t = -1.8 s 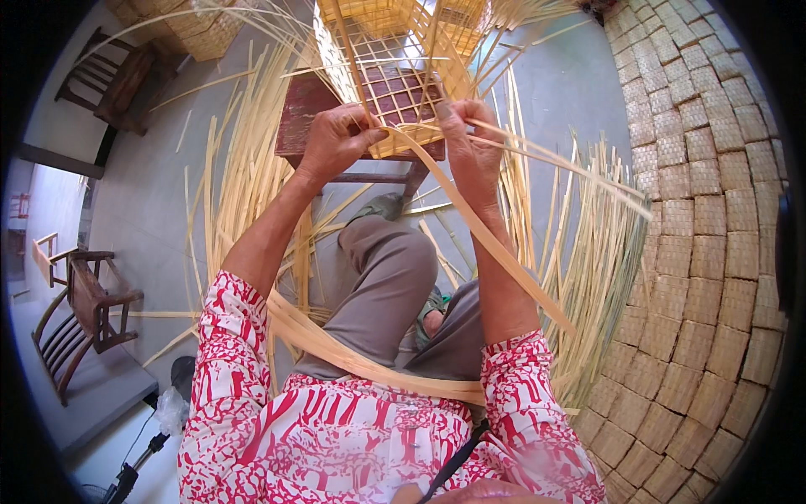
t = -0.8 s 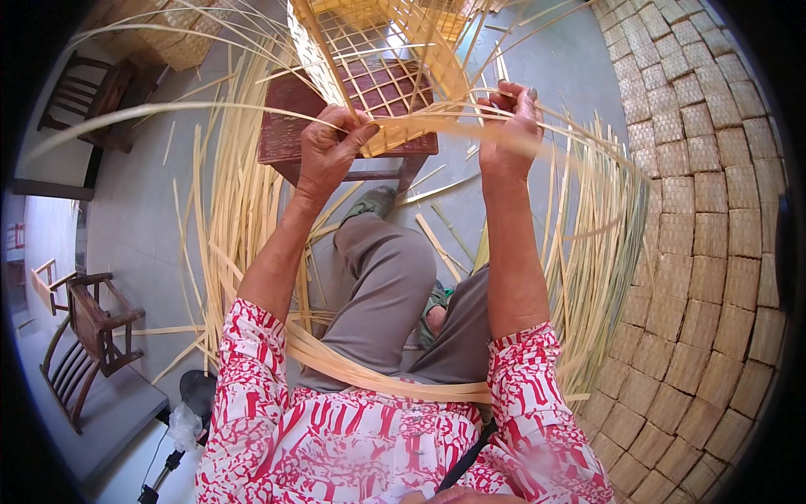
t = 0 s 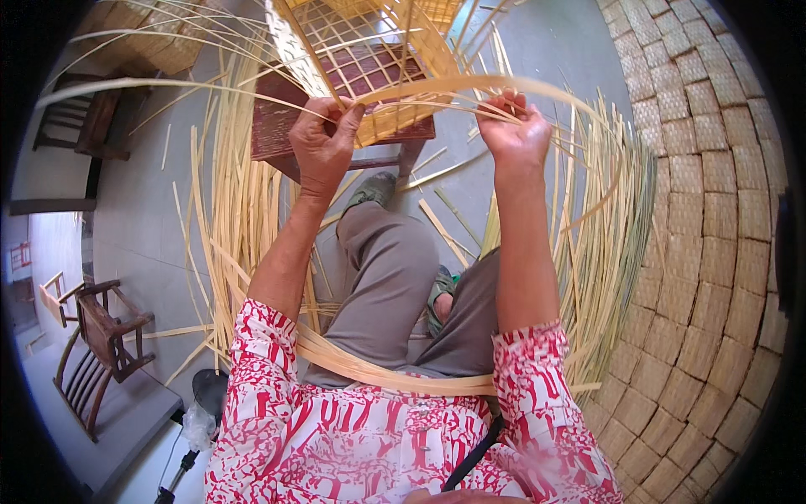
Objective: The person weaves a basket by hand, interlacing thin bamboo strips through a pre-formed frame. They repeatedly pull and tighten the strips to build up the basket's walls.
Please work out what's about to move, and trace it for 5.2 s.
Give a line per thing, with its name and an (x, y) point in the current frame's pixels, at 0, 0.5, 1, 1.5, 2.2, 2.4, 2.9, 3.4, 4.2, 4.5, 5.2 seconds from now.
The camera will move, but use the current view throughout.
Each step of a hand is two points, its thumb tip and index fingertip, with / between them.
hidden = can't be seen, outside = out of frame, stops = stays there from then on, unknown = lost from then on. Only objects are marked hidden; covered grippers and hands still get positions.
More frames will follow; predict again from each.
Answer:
woven bamboo basket frame: (363, 60) (360, 67) (344, 84) (351, 147) (358, 125) (358, 119) (355, 98) (350, 122) (356, 155) (362, 154) (354, 153)
long bamboo weaving strip: (516, 83) (485, 57) (436, 90) (421, 116) (419, 132) (418, 130) (421, 131) (407, 144) (471, 166) (481, 160) (473, 176)
left hand: (361, 111)/(353, 115) (363, 115)/(353, 118) (307, 129)/(302, 131) (294, 134)/(288, 139) (301, 146)/(303, 134) (303, 136)/(301, 140) (308, 140)/(289, 125) (367, 151)/(369, 131) (361, 153)/(361, 146) (355, 162)/(358, 153) (361, 177)/(366, 165)
right hand: (522, 99)/(513, 92) (501, 67)/(488, 59) (444, 94)/(457, 80) (437, 118)/(448, 122) (444, 132)/(430, 121) (450, 130)/(433, 120) (447, 136)/(432, 125) (415, 144)/(397, 136) (389, 154)/(384, 149) (385, 155)/(403, 152) (378, 180)/(380, 169)

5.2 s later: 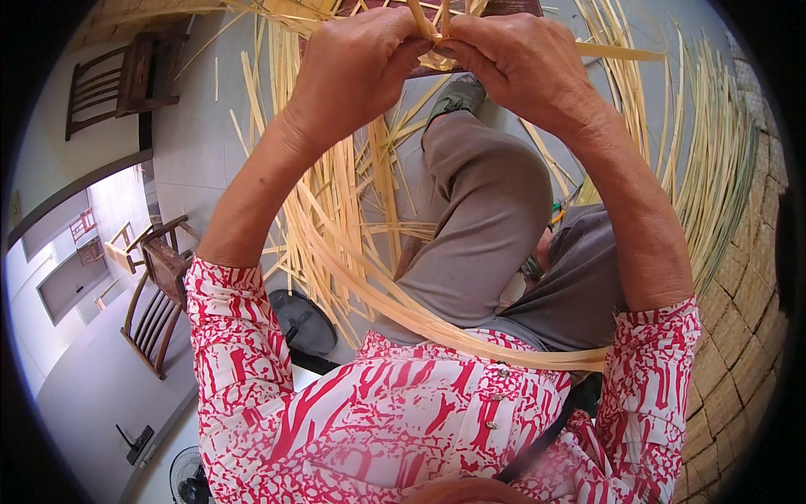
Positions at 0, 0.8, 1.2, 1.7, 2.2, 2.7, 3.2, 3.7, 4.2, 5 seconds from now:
woven bamboo basket frame: (409, 15) (396, 37) (402, 25) (381, 41) outside outside outside outside outside outside
long bamboo weaving strip: (586, 50) (452, 95) (563, 34) (438, 92) (564, 8) outside (590, 23) (607, 174) (623, 137) (616, 119)
left hand: (423, 45)/(429, 30) (425, 107)/(441, 98) (393, 168)/(421, 150) (418, 106)/(428, 81) (417, 45)/(411, 36) (419, 29)/(408, 24) (416, 12)/(407, 7) (419, 16)/(407, 9) (422, 16)/(408, 9) (417, 5)/outside
right hand: (448, 48)/(450, 36) (478, 101)/(476, 94) (474, 143)/(485, 134) (485, 88)/(483, 77) (463, 31)/(466, 23) outside outside outside outside outside

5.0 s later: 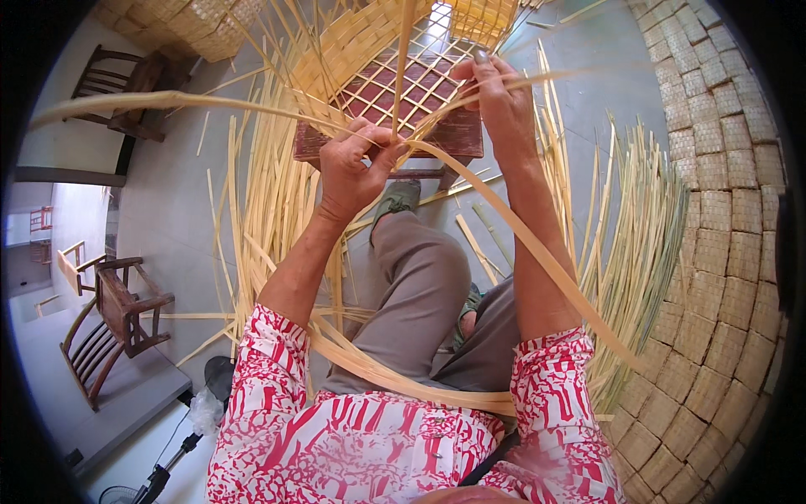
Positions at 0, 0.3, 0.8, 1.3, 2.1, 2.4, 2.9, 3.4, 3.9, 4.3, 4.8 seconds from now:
woven bamboo basket frame: (393, 73) (400, 63) (399, 61) (404, 59) (404, 66) (407, 75) (399, 99) (389, 105) (403, 97) (402, 100) (400, 104)
long bamboo weaving strip: (529, 237) (539, 237) (550, 189) (485, 70) (451, 77) (452, 80) (471, 82) (450, 109) (430, 115) (420, 123) (427, 118)
left hand: (404, 145)/(396, 139) (404, 139)/(395, 135) (397, 130)/(387, 127) (390, 118)/(380, 119) (375, 125)/(372, 123) (348, 139)/(344, 137) (320, 144)/(317, 141) (326, 144)/(323, 141) (319, 155)/(282, 127) (319, 145)/(283, 123) (324, 162)/(317, 157)
right hand: (477, 58)/(459, 74) (529, 77)/(506, 74) (533, 78)/(512, 72) (539, 89)/(520, 77) (431, 111)/(479, 61) (493, 86)/(488, 84) (500, 78)/(489, 86) (487, 97)/(474, 95) (488, 95)/(477, 96) (482, 96)/(472, 98) (479, 97)/(466, 101)

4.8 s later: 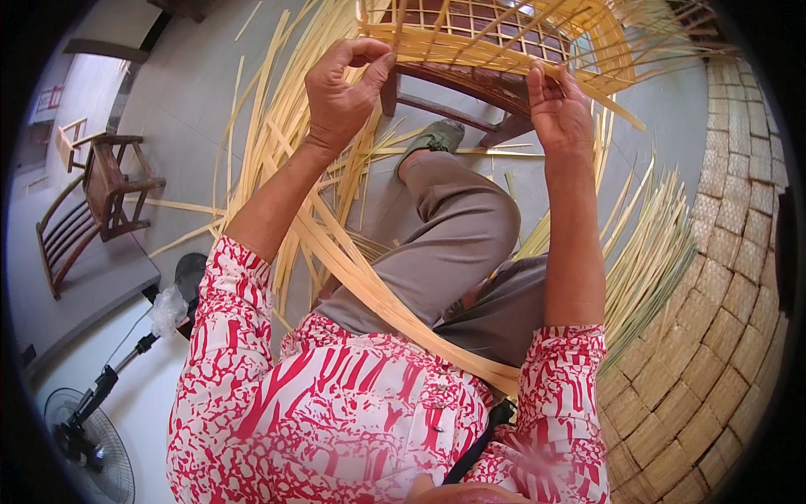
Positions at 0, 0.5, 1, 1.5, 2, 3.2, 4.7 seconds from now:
woven bamboo basket frame: (494, 35) (499, 34) (488, 37) (490, 24) (499, 20) (491, 9) (479, 13)
long bamboo weaving strip: (516, 60) (536, 66) (524, 66) (563, 83) (584, 123) (544, 67) (564, 188)
left hand: (391, 58)/(385, 49) (474, 31)/(469, 21) (452, 27)/(443, 17) (487, 61)/(507, 47) (503, 65)/(507, 56) (474, 61)/(499, 31) (509, 82)/(508, 74)
right hand: (566, 67)/(552, 64) (550, 60)/(535, 58) (545, 58)/(531, 58) (548, 75)/(549, 65) (560, 67)/(551, 54) (535, 71)/(534, 63) (541, 79)/(539, 53)

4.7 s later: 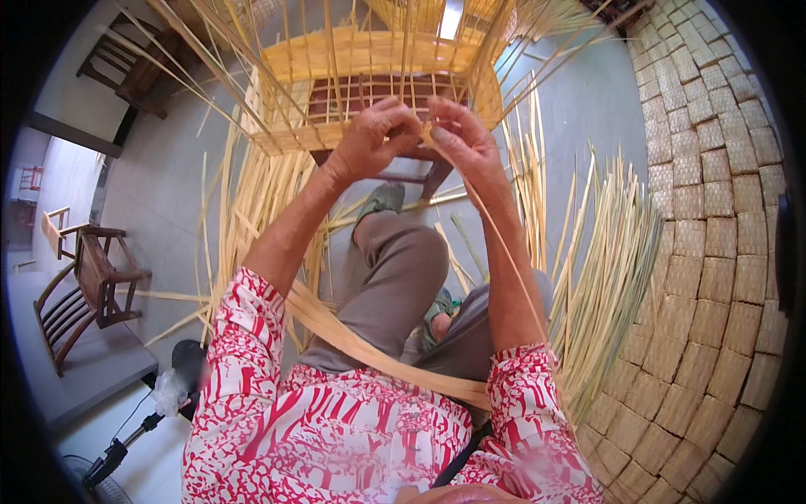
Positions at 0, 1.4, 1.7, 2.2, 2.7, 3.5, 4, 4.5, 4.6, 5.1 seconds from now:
woven bamboo basket frame: (375, 88) (370, 95) (371, 103) (365, 114) (370, 121) (367, 117) (378, 111) (370, 99) (375, 95) (359, 93)
long bamboo weaving strip: (485, 214) (505, 128) (491, 126) (487, 135) (484, 137) (473, 133) (477, 138) (491, 140) (515, 149) (531, 157)
left hand: (415, 139)/(412, 133) (421, 114)/(412, 112) (414, 115)/(411, 108) (377, 131)/(371, 125) (380, 128)/(373, 125) (349, 159)/(346, 144) (335, 131)/(329, 110) (319, 126)/(316, 119) (316, 127)/(310, 116) (429, 134)/(434, 124)
right hand: (436, 129)/(432, 106) (439, 138)/(433, 114) (432, 131)/(427, 121) (424, 131)/(421, 128) (425, 131)/(422, 125) (431, 128)/(425, 124) (438, 137)/(433, 127) (439, 145)/(429, 126) (467, 157)/(459, 146) (512, 158)/(507, 147)

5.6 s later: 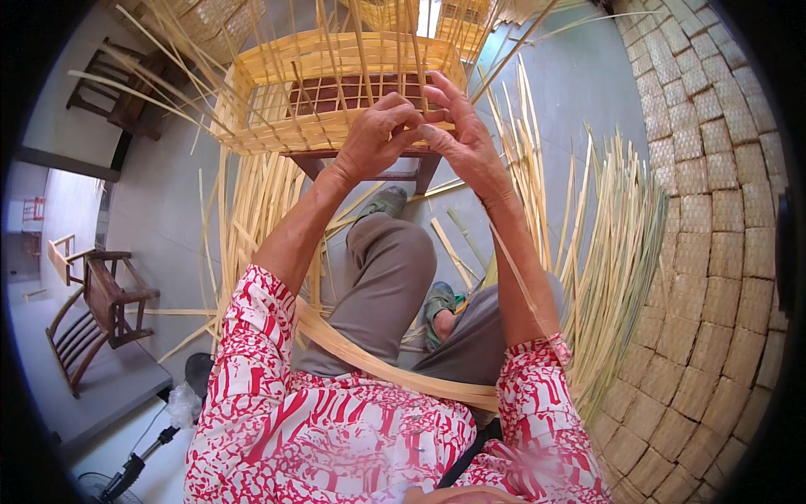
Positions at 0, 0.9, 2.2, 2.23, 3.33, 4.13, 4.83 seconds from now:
woven bamboo basket frame: (340, 91) (342, 90) (353, 87) (353, 87) (356, 88) (356, 106) (359, 115)
long bamboo weaving strip: (491, 229) (524, 152) (545, 138) (545, 138) (511, 95) (512, 130) (517, 133)
short bamboo strip piece: hidden (507, 52) (545, 151) (539, 150) (523, 145) hidden hidden
left hand: (420, 133)/(419, 125) (430, 106)/(424, 106) (392, 170)/(393, 167) (391, 169)/(391, 165) (400, 121)/(404, 112) (391, 107)/(389, 99) (375, 117)/(381, 116)
right hand: (422, 126)/(437, 76) (494, 124)/(483, 122) (492, 109)/(483, 109) (492, 109)/(483, 108) (442, 114)/(449, 100) (440, 111)/(447, 108) (447, 119)/(458, 122)

